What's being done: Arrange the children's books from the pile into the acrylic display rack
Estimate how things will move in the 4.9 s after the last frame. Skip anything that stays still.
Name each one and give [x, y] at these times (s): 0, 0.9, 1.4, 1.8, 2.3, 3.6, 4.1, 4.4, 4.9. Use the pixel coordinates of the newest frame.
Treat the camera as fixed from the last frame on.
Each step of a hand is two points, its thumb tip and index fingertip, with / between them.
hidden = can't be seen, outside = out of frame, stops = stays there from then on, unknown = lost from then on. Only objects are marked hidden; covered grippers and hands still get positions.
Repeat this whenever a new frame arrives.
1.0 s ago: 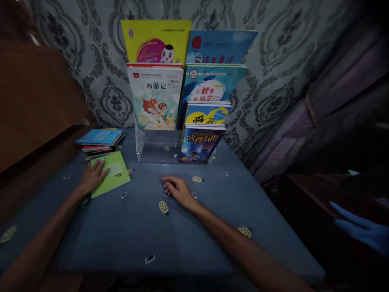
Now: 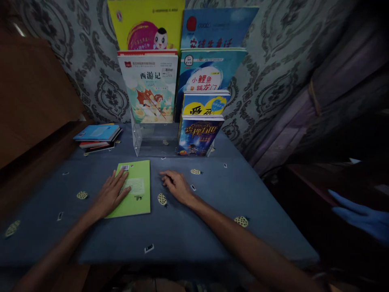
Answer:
green-backed book with a boy on the cover: [131, 187] [177, 188] stops
left hand: [128, 188]/[128, 172] [174, 187]/[169, 171] [173, 185]/[170, 171] [167, 171]/[166, 161] [169, 171]/[167, 160] [199, 232]/[213, 205] [170, 171]/[172, 160] stops
right hand: [165, 178]/[156, 175] [171, 176]/[163, 168] [171, 176]/[163, 167] [171, 175]/[167, 165] [183, 174]/[181, 162] [187, 168]/[182, 162] [185, 171]/[182, 163] [177, 180]/[175, 167] [157, 219]/[152, 199]

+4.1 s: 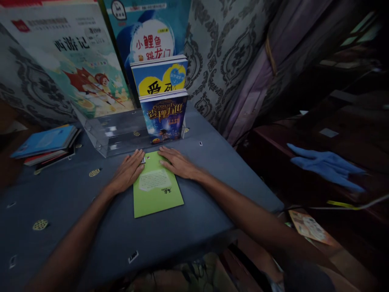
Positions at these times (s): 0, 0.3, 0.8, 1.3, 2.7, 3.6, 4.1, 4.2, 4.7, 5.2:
left hand: [144, 166]/[146, 153] [143, 165]/[146, 153] [142, 164]/[145, 154] [142, 165]/[146, 154] [148, 206]/[151, 180] [174, 195]/[176, 169] [182, 236]/[190, 200] [182, 237]/[190, 201] [172, 213]/[164, 180] [167, 214]/[156, 179]
right hand: [159, 162]/[157, 153] [153, 174]/[149, 160] [136, 223]/[127, 203] [158, 215]/[150, 185] [164, 209]/[154, 181] [163, 152]/[156, 147] [160, 164]/[156, 154] [160, 165]/[155, 155] [161, 167]/[156, 156] [163, 188]/[155, 169]

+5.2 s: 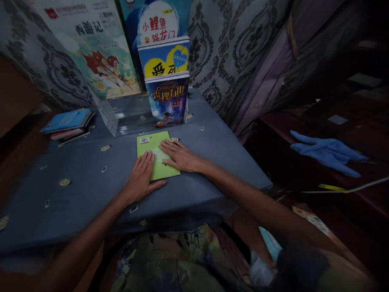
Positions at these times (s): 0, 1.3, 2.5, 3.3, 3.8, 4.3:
green-backed book with a boy on the cover: [157, 154] [157, 170] [119, 100] [108, 85] [112, 91] [116, 90]
left hand: [165, 182]/[157, 154] [131, 191]/[139, 171] [98, 99]/[90, 90] [82, 84]/[90, 85] [90, 90]/[89, 87] [87, 83]/[94, 90]
right hand: [162, 162]/[157, 147] [174, 178]/[164, 167] [139, 110]/[134, 103] [127, 92]/[125, 91] [131, 93]/[126, 79] [130, 93]/[127, 76]

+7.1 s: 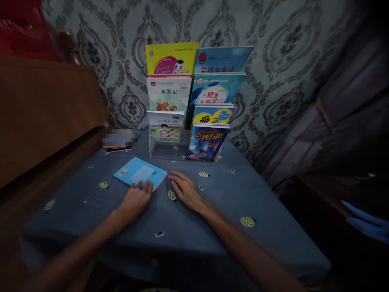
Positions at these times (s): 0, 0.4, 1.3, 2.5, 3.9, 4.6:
blue-backed book with a girl on the cover: [141, 174] [180, 200] [179, 201] [179, 201] [178, 198] [177, 230]
left hand: [143, 194]/[153, 186] [161, 231]/[184, 233] [168, 213]/[177, 199] [209, 262]/[218, 234] [181, 250]/[189, 218] [154, 260]/[172, 245]
right hand: [173, 182]/[166, 177] [170, 189]/[162, 182] [181, 181]/[176, 172] [180, 183]/[176, 174] [188, 210]/[181, 191] [200, 257]/[186, 237]

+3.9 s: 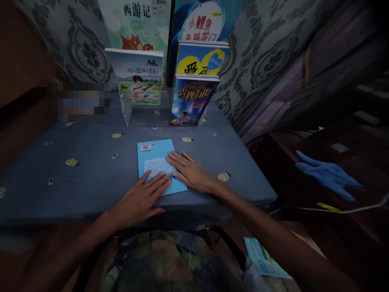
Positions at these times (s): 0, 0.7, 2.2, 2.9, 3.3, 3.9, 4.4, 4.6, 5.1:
blue-backed book with a girl on the cover: [160, 165] [160, 192] [161, 147] [161, 158] [162, 159] [161, 158] [161, 159] [162, 158] [163, 155]
left hand: [166, 209]/[173, 182] [140, 221]/[156, 208] [144, 159]/[146, 155] [145, 141]/[148, 136] [146, 140]/[148, 134] [155, 144]/[156, 136] [170, 147]/[177, 141] [173, 154]/[181, 149] [175, 181]/[189, 179]
right hand: [172, 174]/[164, 158] [183, 211]/[169, 199] [174, 158]/[169, 155] [166, 147]/[161, 142] [157, 145]/[152, 137] [177, 136]/[171, 130] [178, 134]/[171, 129] [178, 135]/[171, 131] [177, 138]/[171, 130]

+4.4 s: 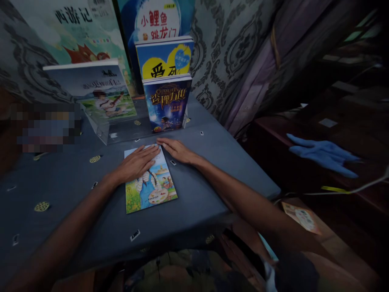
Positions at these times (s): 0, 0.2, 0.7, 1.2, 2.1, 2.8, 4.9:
blue-backed book with a girl on the cover: [148, 177] [148, 176] [148, 174] [149, 174] [146, 175] [146, 177] [143, 170]
left hand: [155, 161]/[161, 152] [159, 169]/[168, 161] [166, 204]/[181, 197] [128, 159]/[136, 151] [124, 160]/[132, 152] [127, 162]/[132, 152] [123, 136]/[134, 139]
right hand: [161, 144]/[153, 140] [161, 146]/[153, 142] [161, 149]/[154, 141] [159, 153]/[153, 148] [126, 218]/[121, 210] [172, 210]/[164, 196] [156, 166]/[152, 157]

